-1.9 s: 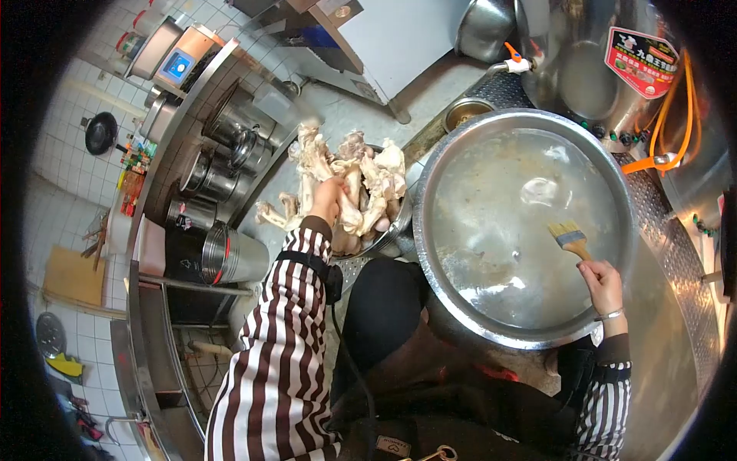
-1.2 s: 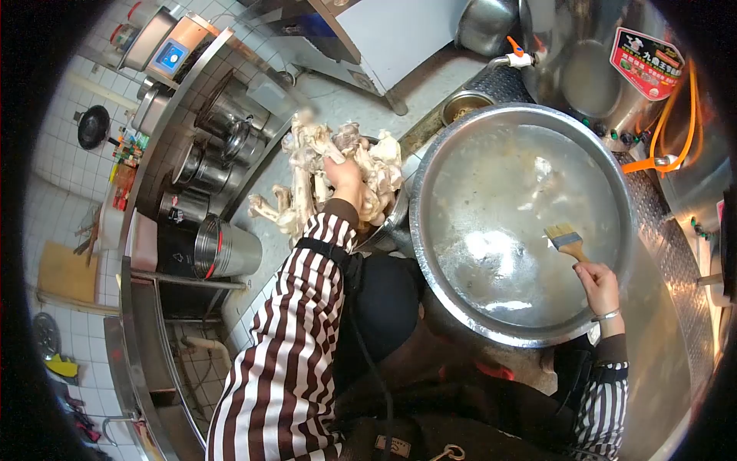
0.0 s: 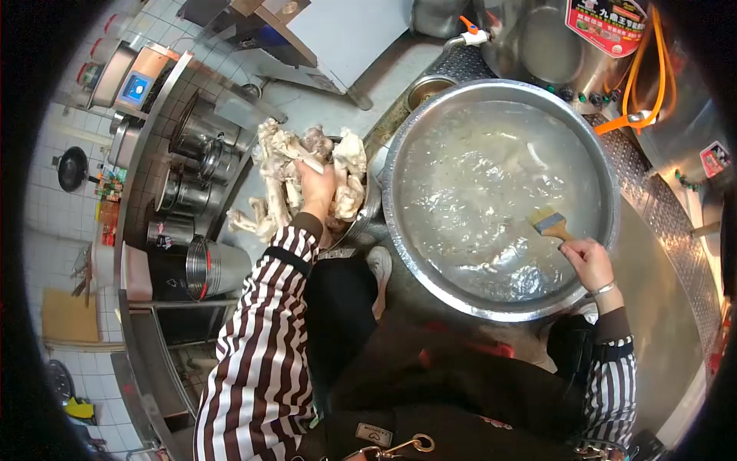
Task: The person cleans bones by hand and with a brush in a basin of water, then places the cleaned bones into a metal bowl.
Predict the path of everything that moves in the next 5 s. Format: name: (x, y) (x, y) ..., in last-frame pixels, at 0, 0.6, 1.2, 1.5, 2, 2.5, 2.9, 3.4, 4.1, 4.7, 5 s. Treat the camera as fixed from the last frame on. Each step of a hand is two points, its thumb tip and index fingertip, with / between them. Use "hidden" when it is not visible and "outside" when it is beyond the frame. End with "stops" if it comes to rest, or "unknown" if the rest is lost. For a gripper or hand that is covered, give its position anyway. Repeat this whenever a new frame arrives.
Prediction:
wooden-handled brush: (553, 227) (536, 222) (530, 223) (525, 227) (522, 230) (523, 233) (517, 235) (516, 234) (514, 233) (505, 226) (481, 186)
long pale leg bone: (309, 161) (292, 193) (333, 172) (333, 183) (343, 186) (384, 231) (385, 238) (362, 188) (324, 161) (333, 138) (432, 183)
left hand: (328, 165)/(293, 158) (306, 198)/(278, 188) (348, 206)/(327, 171) (344, 226)/(325, 196) (346, 236)/(337, 200) (363, 242)/(367, 217) (364, 249)/(361, 241) (349, 220)/(344, 198) (323, 185)/(309, 153) (332, 162)/(323, 147) (425, 208)/(410, 191)
right hand: (566, 250)/(568, 248) (552, 245)/(553, 242) (545, 246)/(545, 243) (542, 253)/(542, 249) (539, 254)/(538, 252) (541, 256)/(541, 254) (536, 257)/(537, 256) (535, 258)/(534, 255) (532, 257)/(532, 255) (524, 244)/(520, 234) (494, 229)/(487, 206)

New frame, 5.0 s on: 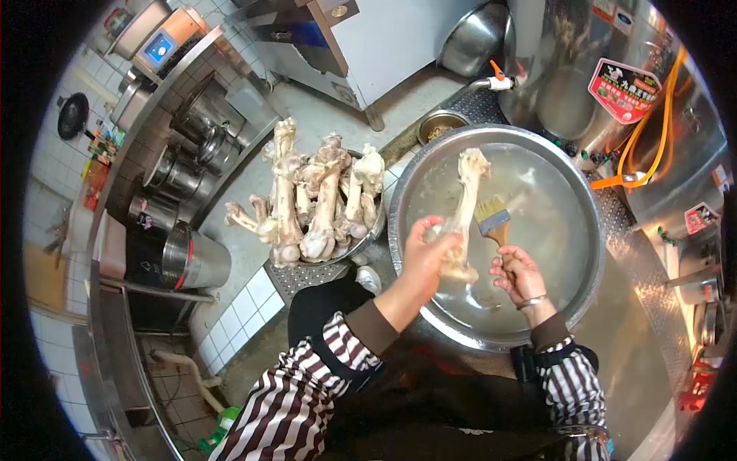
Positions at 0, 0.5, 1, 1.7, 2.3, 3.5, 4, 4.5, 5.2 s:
wooden-handled brush: (496, 225) (412, 193) (449, 136) (447, 138) (448, 110) (438, 201) (451, 183) (345, 165) (335, 162)
long pale leg bone: (464, 216) (452, 217) (457, 188) (452, 188) (445, 162) (425, 265) (438, 246) (350, 216) (338, 207)
bone with a large white knob: (362, 184) (362, 184) (366, 190) (370, 192) (359, 202) (362, 205) (362, 205) hidden hidden
bone with a purplish ball end: (367, 211) (367, 211) (367, 211) (367, 211) hidden (331, 238) (337, 187) (317, 191) (310, 207)
left hand: (456, 237)/(440, 220) (451, 243)/(438, 217) (389, 172)/(384, 157) (385, 187)/(384, 170) (375, 206)/(365, 181) (339, 244)/(319, 226) (318, 201)/(311, 179) (316, 205)/(292, 173) (307, 232)/(297, 223)
right hand: (503, 265)/(498, 243) (451, 231)/(437, 218) (442, 185)/(451, 181) (438, 179)/(444, 180) (436, 148)/(449, 149) (420, 249)/(433, 245) (432, 230)/(439, 235) (339, 197)/(348, 200) (325, 205)/(332, 200)

